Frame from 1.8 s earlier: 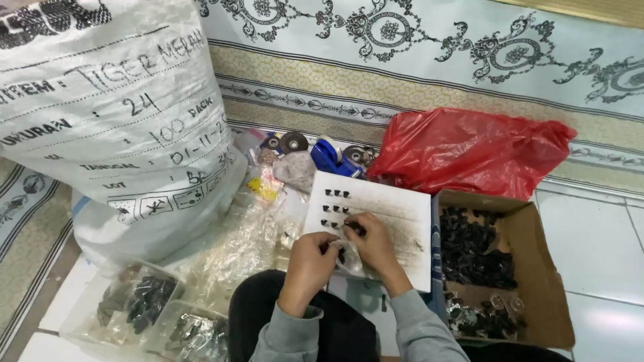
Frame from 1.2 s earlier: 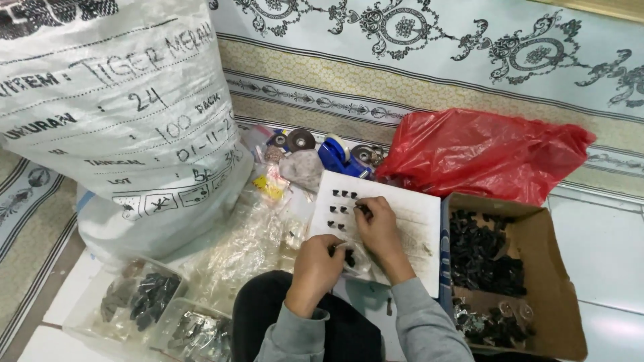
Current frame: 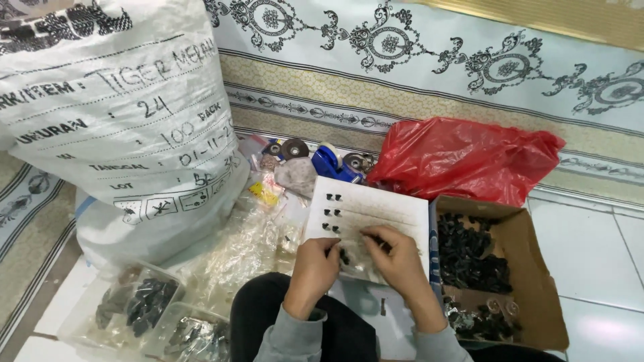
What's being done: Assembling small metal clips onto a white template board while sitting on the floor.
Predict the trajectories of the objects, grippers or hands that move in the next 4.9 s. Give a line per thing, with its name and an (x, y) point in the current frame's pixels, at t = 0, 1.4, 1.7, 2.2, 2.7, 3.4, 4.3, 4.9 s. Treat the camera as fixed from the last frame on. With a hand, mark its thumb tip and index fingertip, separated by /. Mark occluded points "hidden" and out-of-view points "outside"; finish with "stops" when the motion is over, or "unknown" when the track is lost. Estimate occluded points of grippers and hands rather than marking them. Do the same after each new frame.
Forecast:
clear plastic bag for clips: (352, 257) (350, 252) (347, 251) (347, 257) (336, 247) (339, 237) (346, 241) (340, 233)
small black clip: (329, 197) (329, 197) (329, 197) (329, 197) (329, 197) (329, 197) (343, 191) (351, 210)
small black clip: (338, 197) (338, 197) (353, 218) (359, 247) hidden hidden hidden hidden
small black clip: (337, 212) (348, 205) (371, 224) (376, 253) hidden hidden hidden hidden
left hand: (337, 245)/(341, 239) (332, 243)/(338, 257) (331, 242)/(333, 244) (336, 242)/(343, 242) (318, 242)/(322, 258) (324, 228)/(330, 243) (327, 229)/(336, 239) (328, 220)/(332, 222)
right hand: (364, 239)/(359, 231) (342, 206)/(344, 184) (356, 227)/(351, 215) (354, 250)/(348, 241) (331, 233)/(332, 216) (331, 213)/(327, 207) (337, 195)/(336, 189) (345, 218)/(349, 205)

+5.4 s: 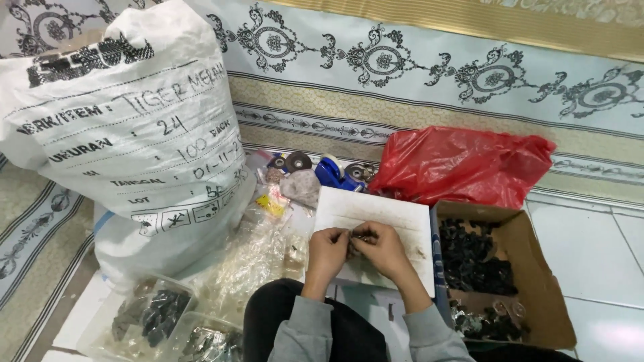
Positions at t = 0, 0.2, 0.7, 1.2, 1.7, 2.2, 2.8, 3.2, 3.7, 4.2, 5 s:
clear plastic bag for clips: (352, 251) (354, 250) (353, 247) (364, 249) (380, 266) (399, 298) (414, 313) (390, 280) (393, 211) (381, 234) (378, 236)
left hand: (347, 233)/(351, 234) (346, 235)/(349, 235) (345, 236)/(347, 235) (358, 242)/(365, 239) (374, 261)/(370, 256) (392, 299)/(392, 290) (411, 324)/(412, 293) (386, 279)/(381, 270) (391, 218)/(393, 208) (384, 237)/(384, 222) (375, 262)/(374, 253)
right hand: (351, 243)/(352, 230) (353, 245)/(352, 235) (360, 243)/(356, 225) (361, 252)/(367, 245) (384, 261)/(391, 265) (392, 295)/(394, 282) (409, 304)/(410, 289) (395, 289)/(393, 279) (389, 219)/(392, 213) (380, 262)/(381, 250) (392, 271)/(395, 268)

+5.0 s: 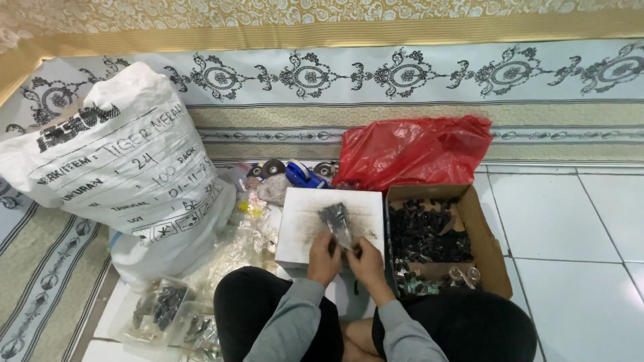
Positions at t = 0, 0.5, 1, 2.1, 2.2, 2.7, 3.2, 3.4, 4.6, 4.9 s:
clear plastic bag for clips: (336, 223) (337, 233) (344, 239) (337, 229) (337, 229) (337, 228) (342, 236) (343, 231) (338, 222) (337, 223)
left hand: (337, 245)/(337, 238) (332, 258)/(330, 258) (339, 225)/(330, 222) (336, 261)/(336, 258) (335, 260)/(336, 259) (339, 271)/(345, 262) (331, 222)/(321, 218) (329, 213)/(324, 202) (351, 279)/(346, 255) (338, 264)/(341, 261)
right hand: (348, 251)/(352, 249) (356, 263)/(355, 257) (358, 262)/(350, 245) (357, 261)/(355, 254) (359, 261)/(357, 255) (364, 263)/(364, 256) (363, 261)/(359, 244) (366, 262)/(359, 243) (359, 261)/(359, 257) (364, 262)/(365, 265)

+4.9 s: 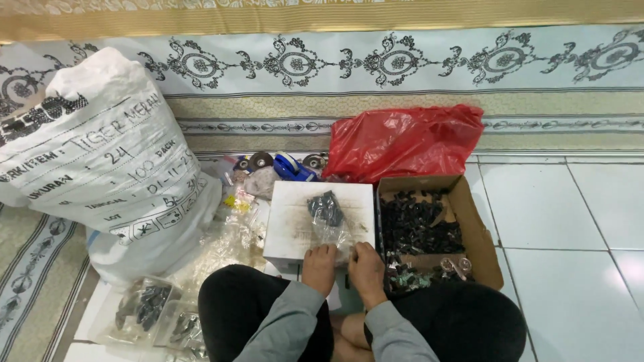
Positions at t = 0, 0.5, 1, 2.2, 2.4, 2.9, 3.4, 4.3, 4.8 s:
left hand: (329, 258)/(332, 255) (335, 281)/(330, 243) (332, 266)/(336, 261) (324, 246)/(325, 243) (321, 237)/(322, 239) (341, 254)/(339, 240) (353, 257)/(341, 232) unknown
right hand: (355, 256)/(356, 260) (357, 265)/(349, 247) (356, 263)/(350, 263) (352, 240)/(349, 236) (348, 232)/(348, 231) (345, 232)/(349, 232) (330, 191)/(332, 189) (306, 171)/(308, 170) (312, 175)/(315, 177)

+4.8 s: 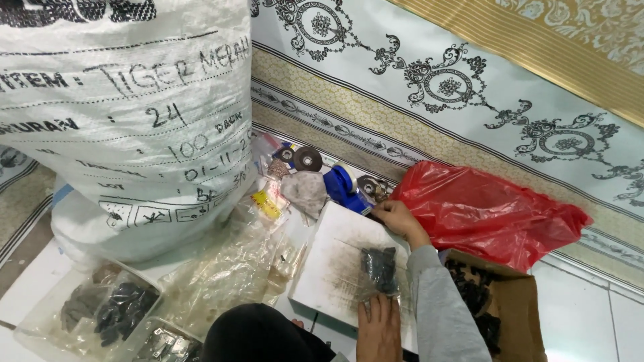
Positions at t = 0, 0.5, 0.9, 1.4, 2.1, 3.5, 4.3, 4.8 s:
clear plastic bag for clips: hidden (380, 270) (377, 272) (375, 270) (378, 266) (406, 305) (405, 324) (396, 308)
piece of clear tape: (370, 206) (371, 211) (403, 241) (384, 296) (386, 296) hidden hidden hidden
right hand: (371, 212)/(371, 213) (371, 219)/(372, 218) (403, 243)/(401, 238) (385, 298)/(392, 292) (387, 292)/(399, 303) (435, 332)/(415, 313) (417, 319)/(419, 311) (397, 330)/(413, 302)

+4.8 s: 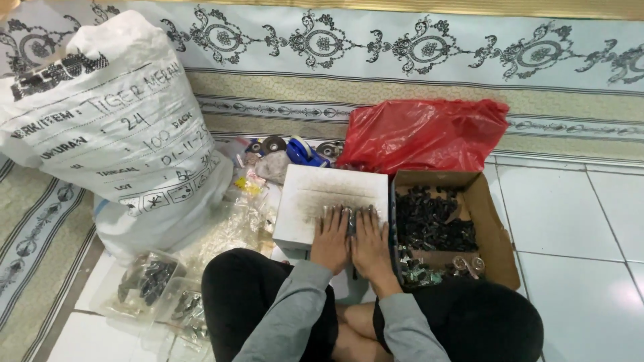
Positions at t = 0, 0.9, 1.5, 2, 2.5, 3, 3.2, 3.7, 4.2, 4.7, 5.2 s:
clear plastic bag for clips: (350, 220) (347, 227) (189, 246) (128, 278) (131, 276) (148, 280) (148, 280) (148, 280) hidden hidden hidden
left hand: (349, 235)/(347, 209) (330, 223)/(320, 217) (165, 258)/(159, 256) (110, 287)/(78, 296) (155, 269)/(124, 271) (276, 274)/(262, 258) (284, 281)/(270, 266) (321, 281)/(303, 279) (414, 291)/(419, 288) (425, 248)/(423, 238) (439, 248)/(440, 239)
right hand: (353, 235)/(360, 210) (362, 227)/(369, 219) (213, 236)/(212, 222) (183, 260)/(189, 252) (183, 275)/(190, 264) (286, 321)/(294, 284) (308, 329)/(313, 301) (346, 340)/(348, 329) (443, 248)/(433, 236) (438, 241)/(433, 243) (427, 242)/(429, 250)

